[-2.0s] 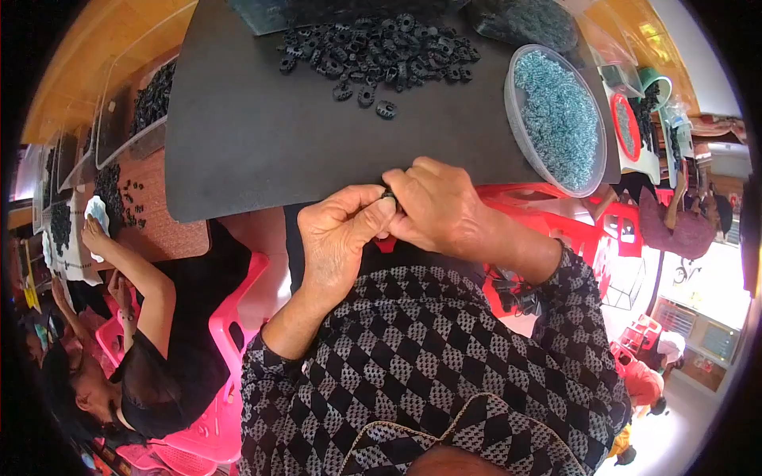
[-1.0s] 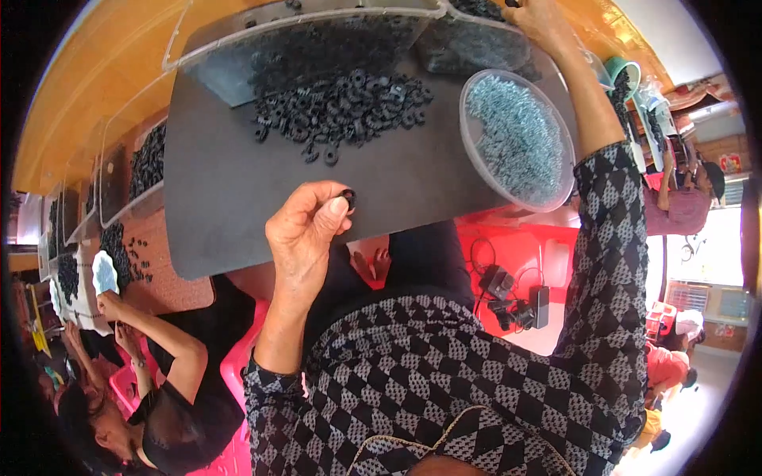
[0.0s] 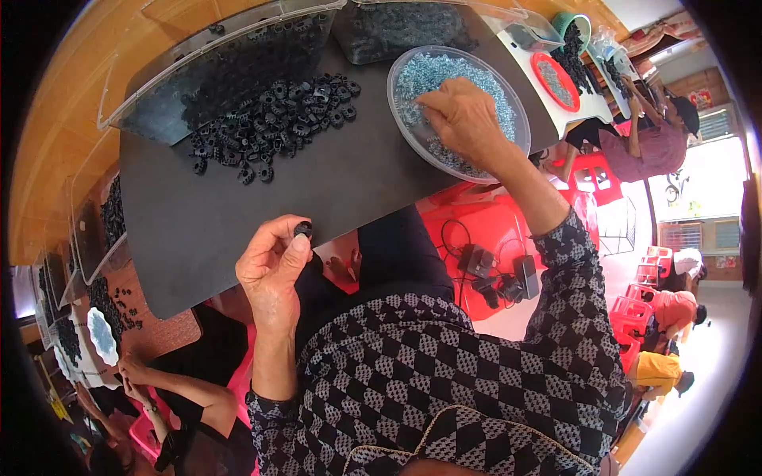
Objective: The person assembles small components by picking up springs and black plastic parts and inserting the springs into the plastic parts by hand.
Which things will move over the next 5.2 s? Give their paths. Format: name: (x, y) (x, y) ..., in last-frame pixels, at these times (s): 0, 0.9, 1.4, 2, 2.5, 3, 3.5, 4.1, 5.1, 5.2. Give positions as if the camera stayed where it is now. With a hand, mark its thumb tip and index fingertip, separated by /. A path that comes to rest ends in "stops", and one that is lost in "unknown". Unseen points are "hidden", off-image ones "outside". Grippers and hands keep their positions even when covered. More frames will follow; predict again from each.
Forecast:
black plastic part: (302, 230) (304, 234) (305, 235) (303, 233) (290, 221) (291, 223) (287, 220) (290, 221) (291, 184) (289, 183)
small metal spring: hidden hidden hidden hidden hidden hidden (319, 150) (322, 152) (303, 177) (301, 176)
small bunch of metal springs: hidden hidden hidden (328, 139) (288, 156) stops
left hand: (304, 237)/(302, 221) (310, 240)/(304, 225) (311, 242)/(306, 226) (309, 239)/(305, 225) (295, 224)/(295, 212) (295, 226)/(295, 214) (291, 224)/(291, 211) (293, 225)/(293, 213) (301, 187)/(290, 176) (299, 188)/(287, 177)
right hand: (429, 111)/(425, 106) (419, 122)/(419, 119) (425, 118)/(424, 111) (359, 139)/(363, 134) (340, 146)/(341, 137) (331, 151)/(330, 143) (332, 159)/(339, 151) (335, 152)/(337, 143) (313, 196)/(313, 186) (311, 195)/(311, 185)

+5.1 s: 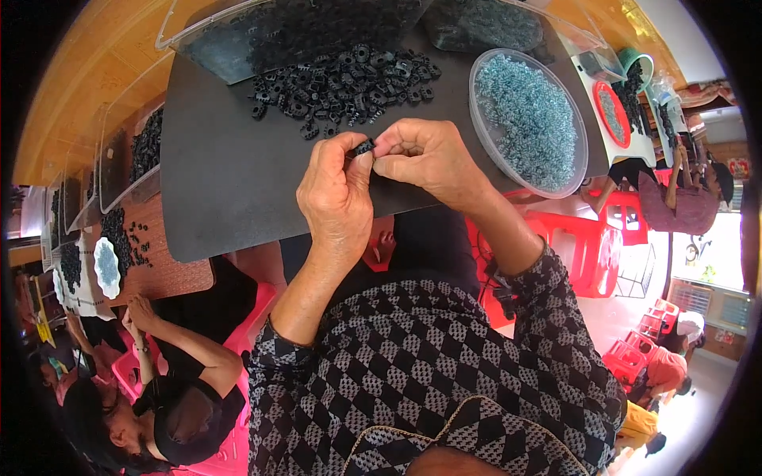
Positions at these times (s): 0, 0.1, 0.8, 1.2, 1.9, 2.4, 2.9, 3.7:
black plastic part: (362, 148) (359, 147) (343, 144) (330, 132) (336, 171) (344, 179) (320, 185) (304, 175)
small metal spring: (371, 144) (369, 143) (355, 158) (374, 131) (353, 158) (344, 172) (322, 182) (305, 171)
left hand: (367, 153)/(360, 140) (365, 154)/(356, 140) (342, 146)/(340, 144) (335, 141)/(329, 127) (334, 174)/(336, 160) (344, 181)/(344, 169) (323, 189)/(320, 176) (305, 180)/(305, 167)
right hand: (378, 165)/(378, 156) (376, 163)/(377, 154) (366, 161)/(365, 151) (385, 134)/(389, 129) (370, 155)/(368, 144) (362, 174)/(355, 164) (365, 129)/(355, 120) (340, 146)/(337, 132)

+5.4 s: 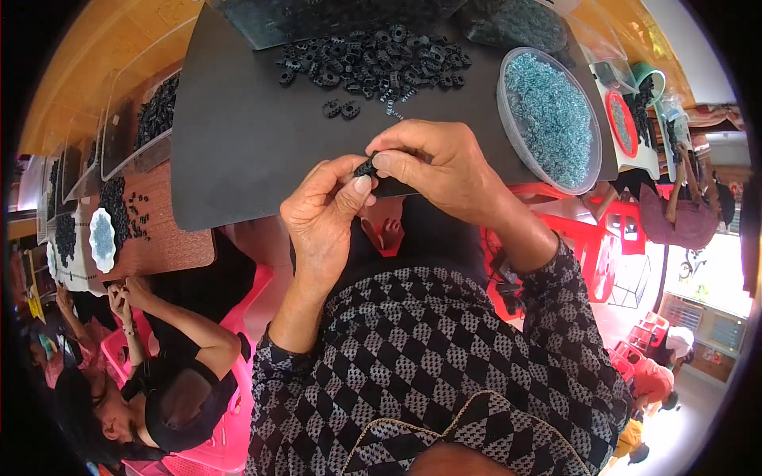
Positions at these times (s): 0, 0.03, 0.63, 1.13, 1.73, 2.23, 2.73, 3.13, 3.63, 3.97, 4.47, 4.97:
black plastic part: (363, 170) (363, 170) (367, 178) (368, 182) (366, 185) (374, 174) (371, 178) (372, 184) (379, 174) (380, 168) (390, 181) (442, 124)
black plastic part: (375, 158) (375, 158) (378, 168) (380, 174) (375, 181) (391, 149) (385, 169) (382, 179) (390, 169) (386, 162) (396, 177) (444, 117)
left hand: (367, 178)/(364, 159) (367, 179)/(364, 160) (372, 186)/(371, 173) (373, 188)/(371, 177) (366, 190)/(366, 175) (377, 179)/(374, 165) (374, 184)/(372, 167) (376, 191)/(375, 174) (380, 179)/(378, 170) (375, 165)/(379, 160) (375, 178)/(388, 183) (355, 163)/(352, 145)
right hand: (387, 159)/(381, 152) (387, 160)/(380, 153) (390, 181)/(405, 177) (390, 192)/(405, 181) (389, 198)/(400, 186) (403, 156)/(403, 166) (397, 192)/(409, 185) (392, 197)/(404, 187) (399, 186)/(397, 160) (385, 191)/(388, 151) (389, 193)/(413, 180) (440, 138)/(448, 110)

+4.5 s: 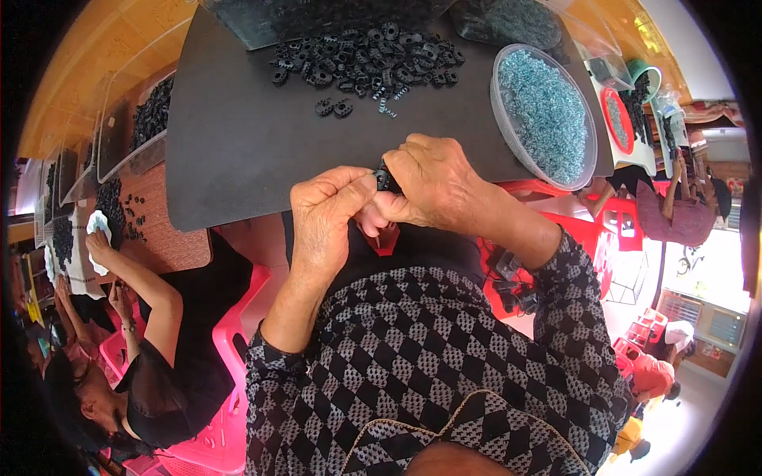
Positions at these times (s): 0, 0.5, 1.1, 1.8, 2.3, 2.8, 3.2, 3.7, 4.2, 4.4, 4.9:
black plastic part: (382, 180) (433, 121) outside hidden hidden hidden hidden hidden hidden hidden hidden
black plastic part: (388, 175) (436, 115) outside hidden hidden hidden hidden hidden hidden hidden hidden
black plastic part: (324, 107) (324, 107) (316, 113) (336, 145) (206, 54) hidden hidden hidden hidden hidden hidden
black plastic part: (343, 108) (343, 108) (343, 108) (343, 108) (343, 108) (343, 108) (341, 105) (351, 133) (368, 147) (354, 143) (363, 151)
small metal spring: (391, 113) (391, 113) (391, 113) (391, 113) (391, 113) (391, 113) (391, 113) (388, 111) (375, 134) (375, 136) (369, 155)
left hand: (367, 176)/(380, 181) (347, 162)/(343, 144) (308, 124)/(308, 106) (327, 144)/(339, 132) (202, 53)/(204, 56) (208, 34)/(214, 35) (334, 117)/(331, 98) (349, 147)/(344, 131) (372, 162)/(365, 141) (356, 148)/(356, 133) (352, 146)/(356, 133)
right hand: (381, 192)/(405, 178) (432, 135)/(439, 107) outside (454, 96)/(444, 81) (467, 146)/(459, 130) (457, 163)/(449, 143) (428, 159)/(419, 137) (396, 124)/(399, 117) (383, 148)/(392, 143) (384, 147)/(389, 144) (381, 158)/(383, 161)

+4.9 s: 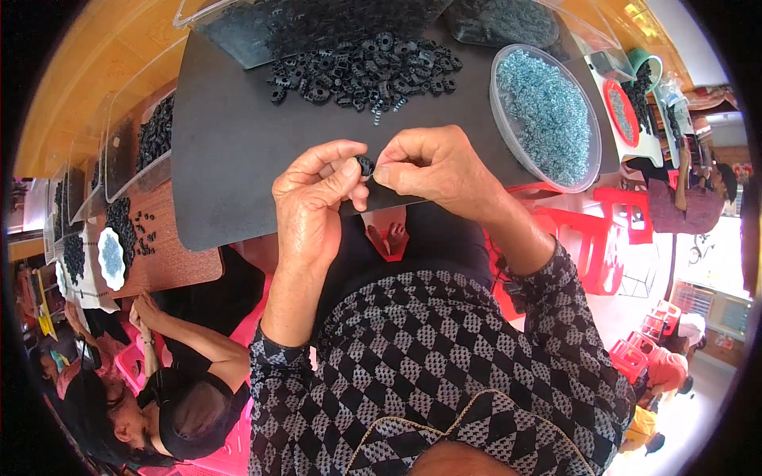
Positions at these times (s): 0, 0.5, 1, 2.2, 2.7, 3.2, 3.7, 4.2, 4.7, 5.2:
black plastic part: (363, 167) (370, 172) (360, 166) (361, 170) (359, 171) (361, 170) (363, 171) (366, 179) (367, 190) (372, 192)
black plastic part: hidden hidden hidden hidden (407, 124) (393, 137) (373, 156) (375, 166) (378, 182) (383, 182)
left hand: (354, 161)/(357, 147) (370, 176)/(370, 160) (360, 172)/(358, 158) (362, 176)/(361, 159) (362, 176)/(359, 161) (361, 175)/(359, 162) (365, 175)/(363, 161) (369, 184)/(366, 167) (378, 197)/(370, 180) (381, 201)/(372, 184)
right hand: (383, 171)/(385, 174) (388, 156)/(395, 158) (413, 104)/(410, 91) (393, 113)/(399, 105) (416, 130)/(419, 121) (415, 133)/(414, 126) (383, 155)/(376, 149) (384, 167)/(374, 156) (390, 178)/(385, 172) (398, 200)/(408, 189)

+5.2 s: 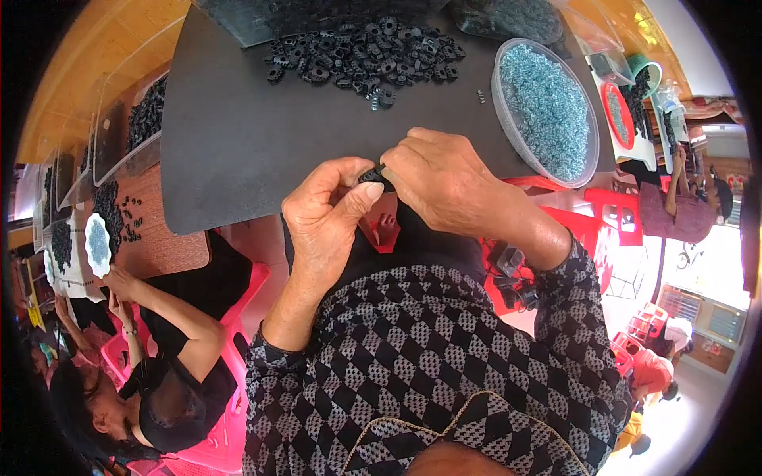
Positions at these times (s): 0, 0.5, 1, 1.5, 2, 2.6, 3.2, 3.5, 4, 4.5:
black plastic part: (370, 177) (366, 177) (369, 171) (372, 159) (346, 139) (308, 151) (341, 147) (349, 146) (364, 169) (364, 173)
black plastic part: (381, 168) (379, 171) (382, 164) (381, 148) hidden hidden (356, 158) (373, 152) (380, 164) (379, 167)
left hand: (378, 188)/(369, 170) (371, 185)/(369, 168) (370, 176)/(366, 161) (374, 162)/(372, 151) (346, 141)/(349, 131) (304, 155)/(307, 141) (347, 155)/(343, 137) (348, 153)/(347, 136) (365, 174)/(362, 155) (369, 179)/(365, 167)
right hand: (396, 188)/(407, 175) (388, 189)/(396, 180) (392, 187)/(394, 167) (385, 176)/(380, 130) (397, 146)/(400, 116) (367, 129)/(352, 114) (361, 177)/(373, 164) (383, 165)/(386, 153) (395, 165)/(396, 153) (389, 172)/(397, 164)

